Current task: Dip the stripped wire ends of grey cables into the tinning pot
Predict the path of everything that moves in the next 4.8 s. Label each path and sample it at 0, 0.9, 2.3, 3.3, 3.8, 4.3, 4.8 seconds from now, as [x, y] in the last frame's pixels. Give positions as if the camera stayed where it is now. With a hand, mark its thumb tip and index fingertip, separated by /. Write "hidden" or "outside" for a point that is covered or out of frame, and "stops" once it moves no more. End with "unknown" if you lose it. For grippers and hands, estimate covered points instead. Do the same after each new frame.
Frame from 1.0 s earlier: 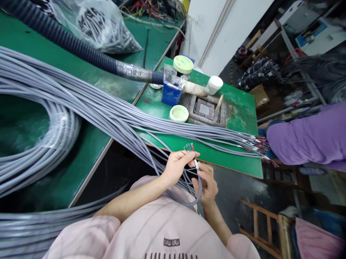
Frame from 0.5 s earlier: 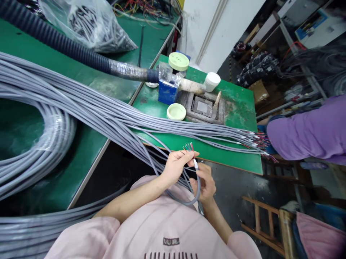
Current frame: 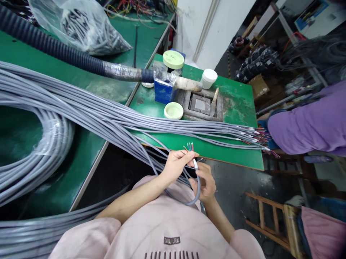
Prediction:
grey cable with stripped wire ends: [194, 201] [186, 174] hidden hidden hidden hidden hidden
grey cable with stripped wire ends: hidden hidden [192, 183] [191, 182] [190, 178] [194, 157] [197, 145]
left hand: [196, 152]/[194, 165] [190, 133]/[191, 132] [186, 150]/[186, 146] [193, 153]/[190, 155] [191, 150]/[189, 150] [183, 140]/[183, 141] [178, 141]/[181, 139]
right hand: [192, 179]/[196, 173] [182, 172]/[179, 167] [192, 164]/[187, 167] [187, 160]/[193, 147] [195, 149]/[190, 151] [184, 114]/[186, 124] [175, 108]/[178, 110]

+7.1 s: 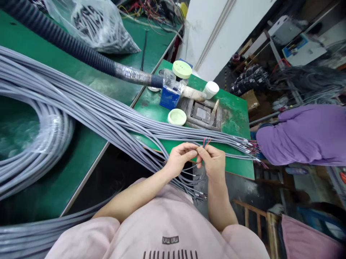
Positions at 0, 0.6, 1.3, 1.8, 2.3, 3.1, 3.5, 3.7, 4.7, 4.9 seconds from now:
grey cable with stripped wire ends: [200, 178] [198, 183] [199, 183] [196, 182] [193, 184] [194, 183] [197, 182] [196, 183] [209, 148] [206, 140]
left hand: [197, 153]/[197, 148] [195, 150]/[199, 157] [202, 160]/[203, 162] [196, 157]/[196, 164] [191, 155]/[194, 157] [190, 146]/[191, 150] [182, 136]/[181, 140] [182, 135]/[180, 139] [160, 127]/[163, 127] [160, 128]/[162, 128]
right hand: [198, 146]/[199, 159] [195, 160]/[191, 168] [194, 144]/[193, 151] [191, 147]/[190, 147] [196, 151]/[192, 151] [190, 162]/[186, 155] [190, 164]/[190, 155] [189, 165]/[188, 156] [201, 110]/[196, 110] [192, 105]/[188, 106]

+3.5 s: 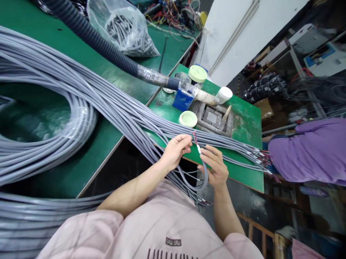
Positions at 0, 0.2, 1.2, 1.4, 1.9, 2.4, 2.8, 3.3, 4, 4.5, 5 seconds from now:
grey cable with stripped wire ends: [204, 184] [204, 185] [219, 152] [217, 144] [210, 139] [222, 138] [224, 130] [222, 126] [220, 177] [202, 194] [205, 192]
left hand: [193, 137]/[191, 141] [194, 136]/[190, 140] [173, 127]/[175, 127] [172, 127]/[174, 127] [172, 127]/[174, 128] [172, 127]/[174, 128] [172, 127]/[174, 128] [173, 127]/[175, 128] [186, 138]/[189, 140] [203, 152]/[202, 166] [207, 160]/[198, 176]
right hand: [198, 166]/[200, 157] [197, 166]/[198, 157] [215, 114]/[209, 113] [206, 108]/[201, 109] [195, 106]/[192, 110] [216, 105]/[212, 106] [226, 108]/[222, 109] [224, 108]/[222, 110] [219, 142]/[215, 138] [200, 177]/[196, 173] [209, 177]/[202, 176]

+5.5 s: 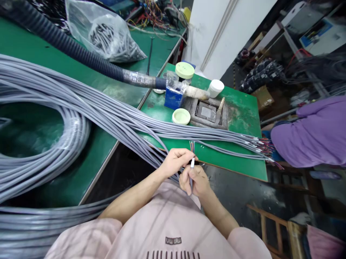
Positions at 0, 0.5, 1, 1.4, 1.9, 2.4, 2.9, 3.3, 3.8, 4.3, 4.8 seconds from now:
grey cable with stripped wire ends: [191, 183] [187, 186] [188, 186] [196, 183] [203, 164] [200, 154] [206, 152] [211, 145] [212, 146] [213, 153] [198, 180]
left hand: [194, 152]/[194, 161] [189, 148]/[185, 149] [189, 146]/[186, 149] [187, 144]/[182, 146] [180, 137]/[180, 136] [180, 140]/[182, 140] [179, 140]/[181, 140] [178, 139]/[180, 139] [179, 140]/[180, 140] [179, 139]/[180, 140] [192, 147]/[193, 153]
right hand: [190, 170]/[184, 182] [183, 167]/[177, 176] [183, 165]/[178, 175] [190, 150]/[186, 152] [193, 124]/[198, 133] [187, 115]/[191, 119] [199, 111]/[205, 115] [213, 111]/[215, 116] [211, 113]/[213, 117] [212, 115]/[210, 119] [191, 149]/[195, 133]

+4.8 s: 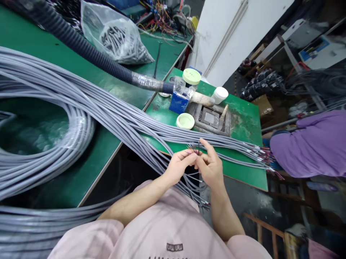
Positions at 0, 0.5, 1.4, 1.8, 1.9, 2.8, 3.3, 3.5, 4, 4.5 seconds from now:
grey cable with stripped wire ends: [202, 187] [202, 191] [202, 192] [203, 192] [203, 192] [203, 188] [205, 186] [215, 187] [203, 206] hidden
left hand: [198, 154]/[197, 159] [200, 156]/[194, 171] [200, 159]/[198, 173] [198, 158]/[196, 161] [197, 157]/[196, 159] [199, 158]/[195, 161] [198, 158]/[195, 161] [201, 158]/[199, 159] [200, 146]/[201, 144] [202, 163]/[201, 165]
right hand: [196, 155]/[200, 139] [194, 164]/[197, 146] [195, 164]/[198, 148] [196, 163]/[198, 148] [197, 163]/[199, 148] [200, 158]/[200, 162] [198, 158]/[202, 167] [215, 162]/[216, 170] [209, 193]/[207, 198] [253, 162]/[242, 157]

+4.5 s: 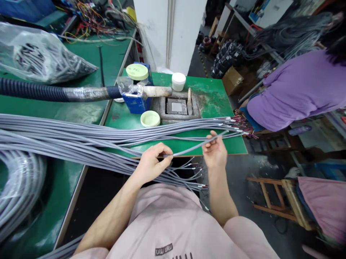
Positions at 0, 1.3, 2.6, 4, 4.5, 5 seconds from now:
grey cable with stripped wire ends: [192, 149] [176, 191] [179, 181] [184, 153] [184, 151] [195, 145]
left hand: [171, 155]/[171, 156] [171, 151]/[169, 154] [173, 155]/[173, 158] [164, 148]/[166, 148] stops
right hand: [218, 135]/[209, 134] [177, 167]/[174, 173] [178, 157]/[179, 157] [153, 116]/[154, 117] [154, 113]/[156, 114] [180, 104]/[182, 104]

